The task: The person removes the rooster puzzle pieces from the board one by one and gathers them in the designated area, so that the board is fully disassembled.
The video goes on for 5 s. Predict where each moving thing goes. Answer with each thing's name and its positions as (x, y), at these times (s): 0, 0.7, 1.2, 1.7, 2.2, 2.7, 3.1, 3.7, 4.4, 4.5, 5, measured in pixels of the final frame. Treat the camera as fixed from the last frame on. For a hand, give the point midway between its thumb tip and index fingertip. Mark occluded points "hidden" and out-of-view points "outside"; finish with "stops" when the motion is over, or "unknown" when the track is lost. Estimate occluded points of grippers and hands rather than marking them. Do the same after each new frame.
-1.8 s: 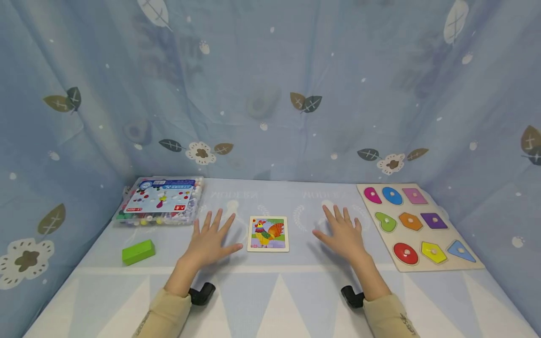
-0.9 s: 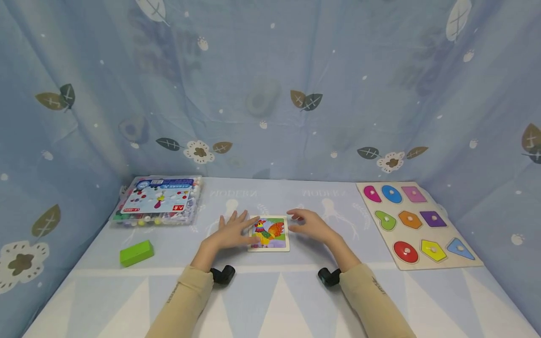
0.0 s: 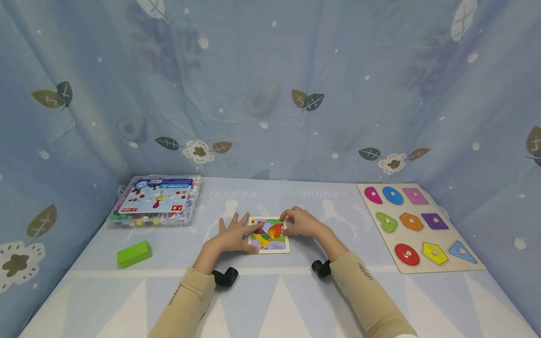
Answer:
green and red tail puzzle piece: (278, 224) (279, 224) (276, 225) (276, 225) (284, 219) (294, 217) (299, 217) (312, 215) (333, 215) (335, 215) (343, 215)
right hand: (278, 228) (279, 228) (277, 228) (272, 228) (281, 218) (293, 216) (299, 215) (312, 213) (333, 211) (335, 212) (345, 213)

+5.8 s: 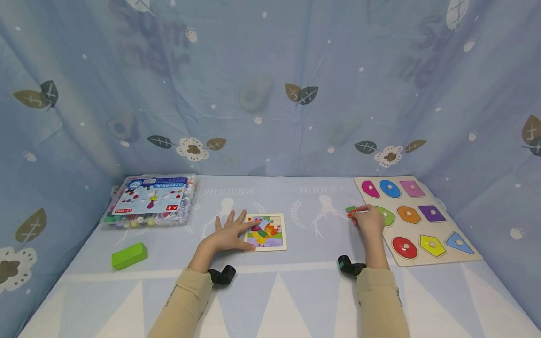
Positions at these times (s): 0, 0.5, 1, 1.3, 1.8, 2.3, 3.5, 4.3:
right hand: (354, 213) (356, 214) (357, 215) (357, 215) (351, 207) (338, 203) (299, 205) (282, 211)

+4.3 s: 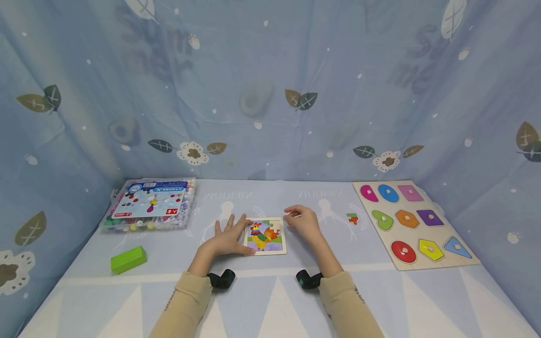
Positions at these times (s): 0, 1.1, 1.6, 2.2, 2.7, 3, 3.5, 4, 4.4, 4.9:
light blue puzzle piece: (265, 225) (265, 225) (265, 226) (267, 221) (280, 216) (287, 214) (299, 214) (309, 213) (314, 213) (324, 214)
right hand: (282, 215) (267, 228) (267, 225) (268, 219) (281, 215) (290, 213) (302, 212) (311, 210) (318, 209) (328, 210)

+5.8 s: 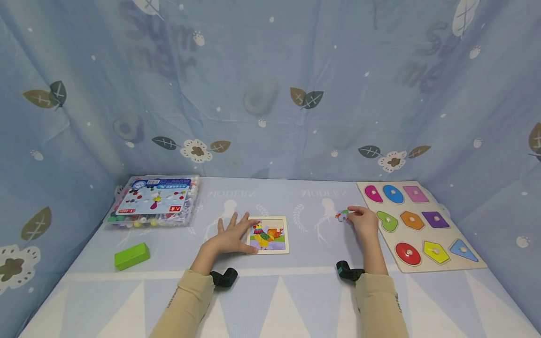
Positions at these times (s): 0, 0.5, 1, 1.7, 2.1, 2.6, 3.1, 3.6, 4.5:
right hand: (347, 212) (349, 213) (349, 210) (334, 206) (327, 206) (309, 207) (295, 208) (281, 212) (263, 223)

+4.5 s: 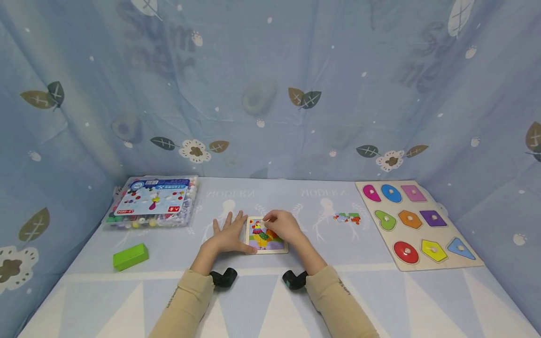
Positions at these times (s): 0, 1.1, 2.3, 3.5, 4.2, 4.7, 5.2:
rooster head puzzle piece: (255, 225) (256, 225) (282, 214) (308, 209) (323, 207) (331, 210) (328, 219)
right hand: (262, 223) (256, 225) (284, 213) (309, 207) (325, 204) (333, 206) (331, 214)

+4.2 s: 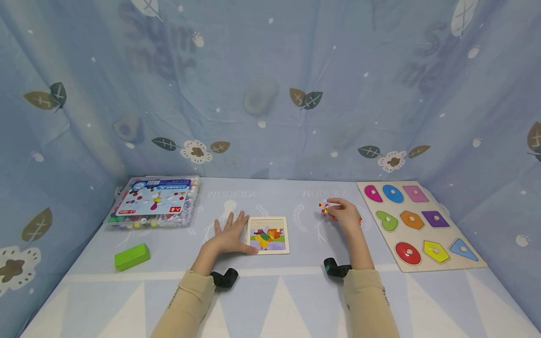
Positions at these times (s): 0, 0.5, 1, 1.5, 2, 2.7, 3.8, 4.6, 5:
rooster head puzzle piece: (325, 207) (332, 211) (329, 219) stops
orange tail puzzle piece: (279, 234) (279, 234) (279, 234) (279, 234) (279, 234) (279, 234) (278, 233) (280, 231) (289, 223)
right hand: (326, 204) (335, 207) (333, 215) (331, 213) (313, 210) (293, 217) (279, 235) (281, 229) (290, 221)

